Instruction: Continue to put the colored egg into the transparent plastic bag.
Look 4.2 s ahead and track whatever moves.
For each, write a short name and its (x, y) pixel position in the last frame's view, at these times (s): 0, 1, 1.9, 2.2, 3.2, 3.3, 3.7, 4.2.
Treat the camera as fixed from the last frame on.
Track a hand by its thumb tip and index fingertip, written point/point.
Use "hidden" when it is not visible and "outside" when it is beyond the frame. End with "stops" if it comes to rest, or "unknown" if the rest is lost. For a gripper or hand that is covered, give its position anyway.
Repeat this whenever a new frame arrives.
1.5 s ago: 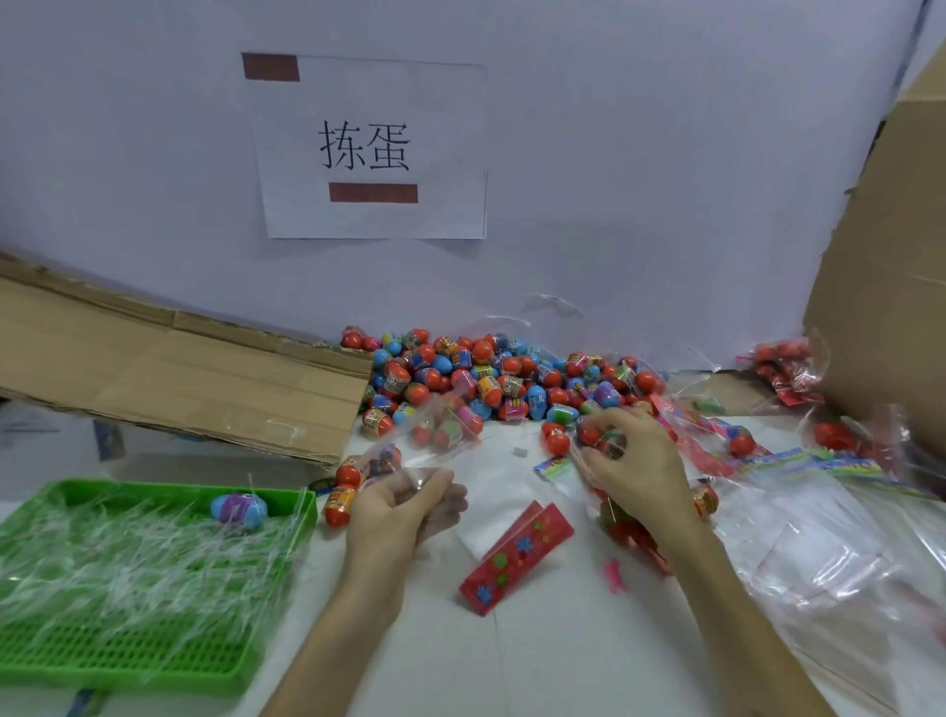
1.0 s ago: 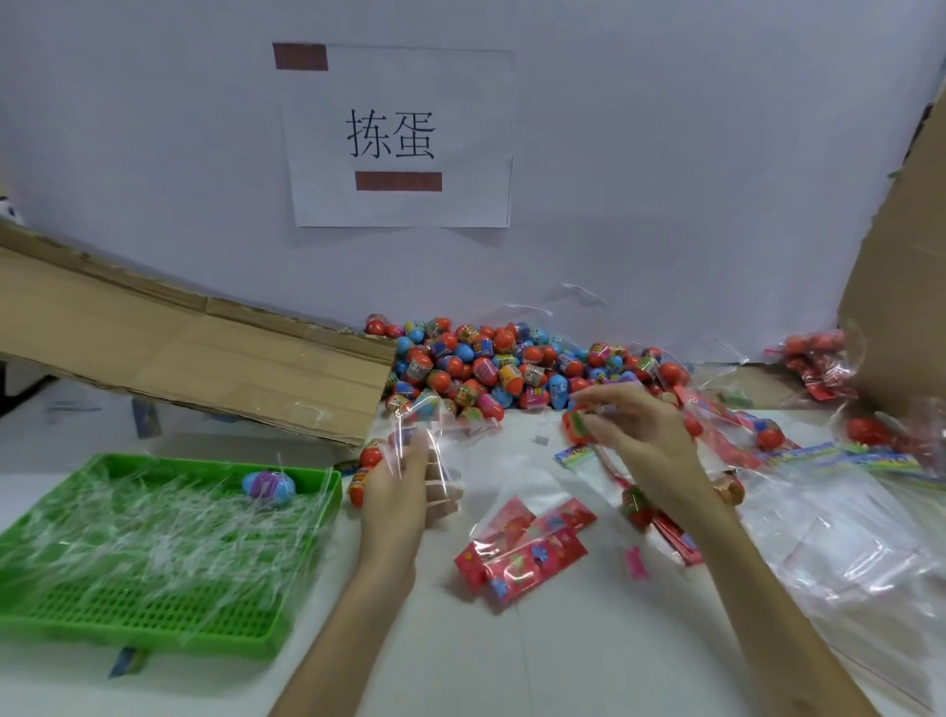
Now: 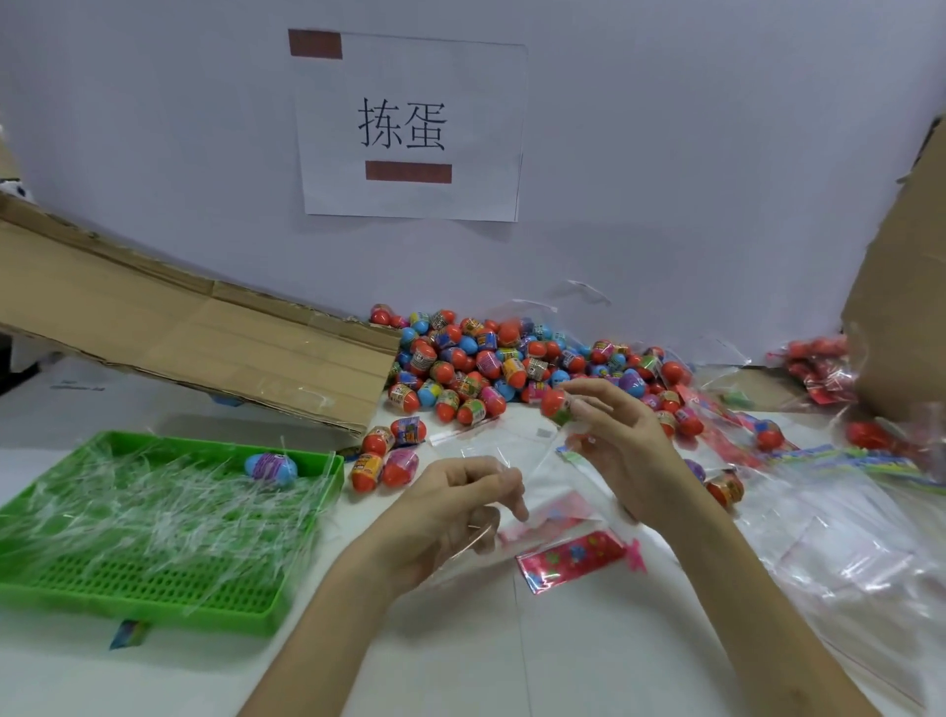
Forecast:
clear plastic bag with red header: (495, 535) (448, 484) (451, 498) (450, 495) (432, 501) (433, 500) (450, 491) (441, 493)
red egg with green wrapper: (557, 405) (548, 399) (490, 493) (491, 494) (485, 510) (486, 508) (494, 499) (478, 489)
red egg with blue wrapper: (408, 430) (408, 430) (408, 430) (408, 430) hidden hidden hidden (543, 463)
red egg with orange wrapper: (365, 472) (365, 472) (365, 472) (365, 472) (394, 434) (400, 429) (507, 380) hidden
red egg with yellow patterned wrapper: (378, 441) (378, 441) (378, 441) (378, 441) (461, 423) (469, 421) (502, 414) (584, 480)
red egg with pink wrapper: (399, 467) (399, 467) (399, 467) (399, 467) (484, 452) (492, 451) (521, 446) (526, 425)
left hand: (529, 478)/(522, 500) (489, 466)/(486, 444) (515, 502)/(507, 479) (511, 501)/(503, 465) (500, 503)/(481, 497) (504, 504)/(487, 504) (513, 502)/(513, 481) (498, 489)/(490, 459)
right hand: (570, 400)/(555, 390) (564, 398)/(558, 381) (528, 471)/(502, 474) (581, 431)/(564, 406) (385, 451)/(389, 437) (389, 443)/(393, 436) (488, 384)/(489, 371) (538, 452)/(527, 456)

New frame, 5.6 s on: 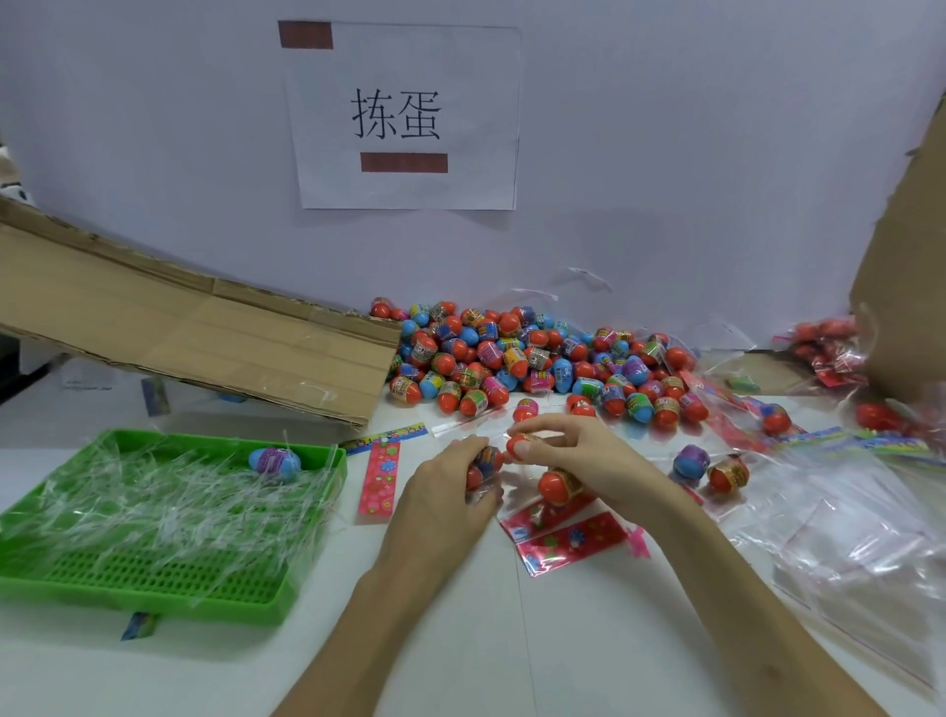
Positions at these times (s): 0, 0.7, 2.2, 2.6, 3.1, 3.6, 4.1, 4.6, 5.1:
red egg with blue wrapper: (485, 464) hidden hidden hidden hidden hidden (438, 454) (430, 453) (427, 453)
red egg with orange wrapper: (520, 448) (499, 474) (496, 482) (491, 480) (487, 479) hidden hidden hidden hidden
red egg with yellow patterned wrapper: (557, 485) (554, 497) (520, 455) (508, 457) (501, 454) hidden hidden hidden hidden
left hand: (503, 481)/(496, 439) (501, 483)/(497, 471) (510, 486)/(496, 422) (505, 485)/(492, 421) (502, 485)/(498, 426) (510, 482)/(502, 420) (503, 476)/(487, 413) (495, 477)/(479, 415) (498, 478)/(476, 412)
right hand: (504, 440)/(505, 433) (501, 467)/(516, 460) (527, 417)/(523, 431) (519, 453)/(516, 447) (512, 442)/(506, 426) (502, 455)/(508, 429) (516, 447)/(491, 424) (507, 452)/(478, 430) (495, 451)/(477, 428)

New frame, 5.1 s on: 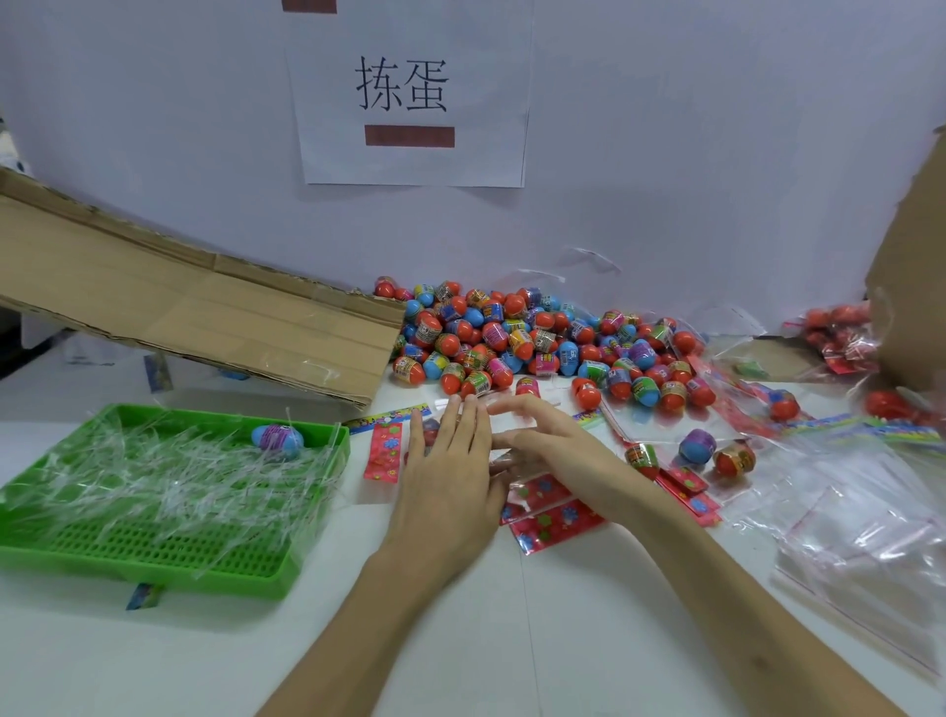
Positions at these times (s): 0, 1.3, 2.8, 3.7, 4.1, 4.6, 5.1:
clear plastic bag with red header: (448, 455) (455, 450) (483, 443) (492, 453) (490, 453) (501, 484) (519, 499)
red egg with green wrapper: hidden hidden (502, 453) (517, 456) (514, 460) (528, 485) (543, 514)
red egg with blue wrapper: (430, 433) (427, 434) (462, 454) (475, 462) (477, 469) (502, 498) (506, 510)
red egg with orange wrapper: hidden hidden (456, 420) (463, 428) (464, 435) (493, 458) (500, 473)
red egg with yellow patterned wrapper: hidden hidden (492, 416) (497, 424) (499, 431) (514, 451) (530, 474)
left hand: (501, 459)/(480, 393) (479, 447)/(497, 383) (455, 380)/(469, 385) (439, 389)/(467, 392) (437, 401)/(458, 386) (472, 413)/(489, 391) (481, 426)/(512, 397)
right hand: (500, 432)/(481, 409) (500, 423)/(493, 393) (514, 393)/(516, 394) (530, 397)/(530, 399) (535, 403)/(534, 406) (497, 406)/(494, 387) (497, 408)/(498, 403)

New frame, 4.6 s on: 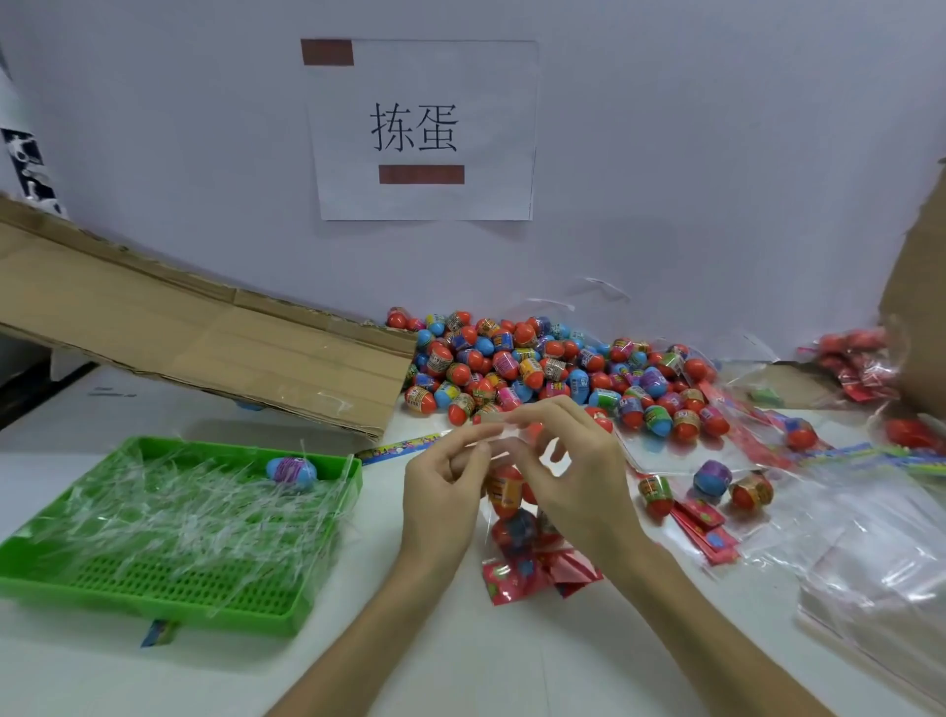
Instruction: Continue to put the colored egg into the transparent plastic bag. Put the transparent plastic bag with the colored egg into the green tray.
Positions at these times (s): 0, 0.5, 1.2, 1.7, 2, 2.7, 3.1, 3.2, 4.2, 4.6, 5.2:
clear plastic bag with red header: (513, 517) (531, 533) (525, 547) (499, 519) (493, 514) (492, 515) (493, 515) (491, 515) hidden hidden (496, 518)
red egg with green wrapper: (540, 519) (556, 549) (548, 555) (521, 529) (513, 521) (513, 524) (513, 525) (512, 525) hidden hidden (515, 528)
red egg with blue wrapper: (514, 532) (518, 545) (509, 551) (481, 527) (472, 522) (473, 525) (473, 525) (472, 525) hidden hidden (479, 527)
red egg with orange wrapper: (504, 491) (512, 507) (507, 505) (478, 486) (468, 480) (468, 482) (467, 483) (467, 483) hidden hidden (473, 486)
red egg with yellow patterned wrapper: (525, 484) (541, 508) (538, 514) (513, 486) (502, 481) (502, 482) (503, 484) (502, 483) hidden hidden (503, 486)
blue egg with purple wrapper: (711, 479) (711, 479) (711, 479) (711, 479) (709, 483) (706, 492) (669, 520) stops
thin clear adhesive backing strip: hidden (474, 431) (499, 435) (583, 408) (642, 402) hidden hidden hidden hidden hidden hidden
left hand: (483, 445)/(500, 423) (492, 458)/(522, 430) (498, 460)/(532, 440) (455, 446)/(472, 429) (443, 445)/(461, 427) stops
right hand: (508, 438)/(505, 419) (508, 441)/(509, 435) (524, 435)/(520, 438) (619, 382)/(610, 384) (650, 386)/(644, 379) (670, 449)/(660, 471) (691, 401)/(674, 372) (683, 403)/(669, 375) (142, 459)/(85, 460) (149, 476)/(130, 476) (468, 356)/(445, 351)

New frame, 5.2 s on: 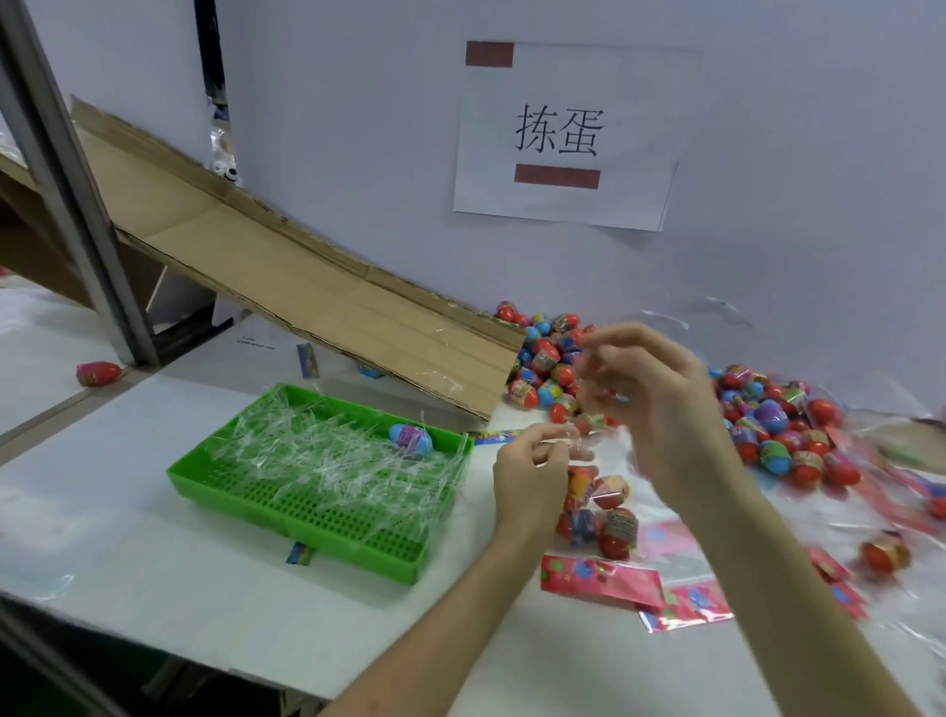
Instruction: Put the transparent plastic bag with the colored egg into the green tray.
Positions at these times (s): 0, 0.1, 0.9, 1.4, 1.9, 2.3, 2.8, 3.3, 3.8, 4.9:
clear plastic bag with red header: (599, 520) (601, 519) (601, 500) (610, 504) (625, 502) (611, 498) (622, 493) (622, 496) (629, 489) (631, 489)
red egg with green wrapper: (618, 534) (619, 533) (624, 505) (635, 511) (648, 505) (634, 499) (647, 495) (645, 494) (656, 490) (656, 496)
red egg with blue wrapper: (579, 525) (580, 525) (584, 503) (592, 506) (605, 499) (594, 495) (606, 490) (603, 490) (611, 487) (613, 490)
red egg with orange wrapper: (578, 485) (580, 485) (576, 470) (584, 471) (597, 466) (583, 464) (596, 459) (594, 459) (593, 455) (599, 451)
red egg with yellow patterned wrapper: (609, 491) (612, 491) (611, 471) (618, 475) (630, 471) (614, 467) (629, 463) (626, 466) (630, 456) hidden
left hand: (558, 451)/(579, 439) (556, 451)/(576, 438) (558, 425)/(566, 419) (565, 424)/(574, 417) (613, 439)/(620, 429) (591, 440)/(610, 432) (604, 437)/(622, 409) (592, 442)/(598, 457) (581, 433)/(585, 450) (624, 459)/(592, 455)
right hand: (611, 357)/(592, 349) (672, 381)/(659, 371) (642, 447)/(639, 453) (621, 448)/(608, 443) (634, 442)/(621, 438) (621, 452)/(610, 435) (630, 450)/(622, 428) (636, 458)/(635, 462) (654, 451)/(636, 446) (649, 460)/(662, 474)

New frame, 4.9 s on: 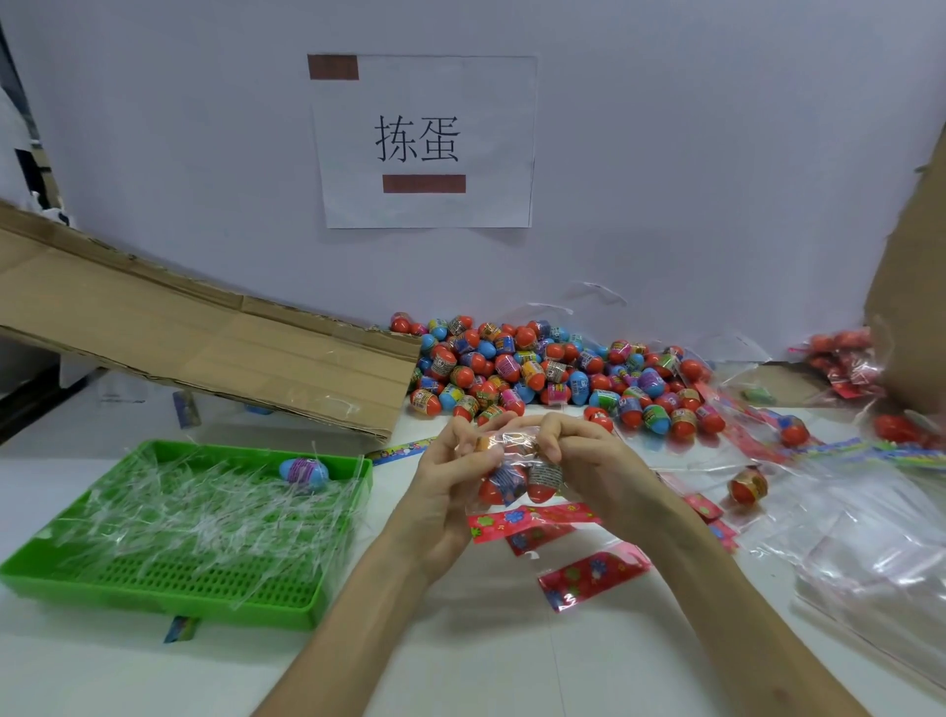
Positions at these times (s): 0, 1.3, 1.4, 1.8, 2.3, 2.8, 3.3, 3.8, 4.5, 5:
clear plastic bag with red header: (520, 479) (509, 468) (509, 465) (512, 455) (512, 455) (515, 457) (536, 486) (524, 468) stops
red egg with green wrapper: (542, 480) (539, 475) (537, 472) (536, 462) (532, 463) (536, 465) (557, 472) (528, 438) stops
red egg with blue wrapper: (504, 483) (498, 477) (494, 474) (495, 462) (491, 462) (495, 464) (522, 491) (520, 477) (531, 481) (532, 485)
red egg with orange wrapper: (486, 448) (479, 442) (476, 439) (477, 432) (474, 431) (478, 436) (496, 463) (488, 482) (500, 488) (500, 495)
red egg with yellow patterned wrapper: hidden hidden hidden (508, 429) (507, 428) (512, 432) (528, 449) (495, 445) (500, 455) (498, 462)
left hand: (509, 452)/(478, 454) (498, 453)/(469, 446) (500, 451)/(470, 440) (477, 437)/(483, 393) (478, 443)/(482, 373) (481, 454)/(490, 379) (467, 418)/(490, 413) (504, 458)/(507, 424) (496, 438)/(500, 430) (489, 438)/(488, 436)
right hand: (536, 448)/(544, 459) (517, 448)/(523, 433) (525, 440)/(513, 407) (538, 438)/(518, 394) (535, 443)/(516, 397) (527, 441)/(512, 406) (542, 444)/(527, 411) (541, 423)/(535, 419) (535, 420)/(535, 422) (533, 421)/(529, 425)

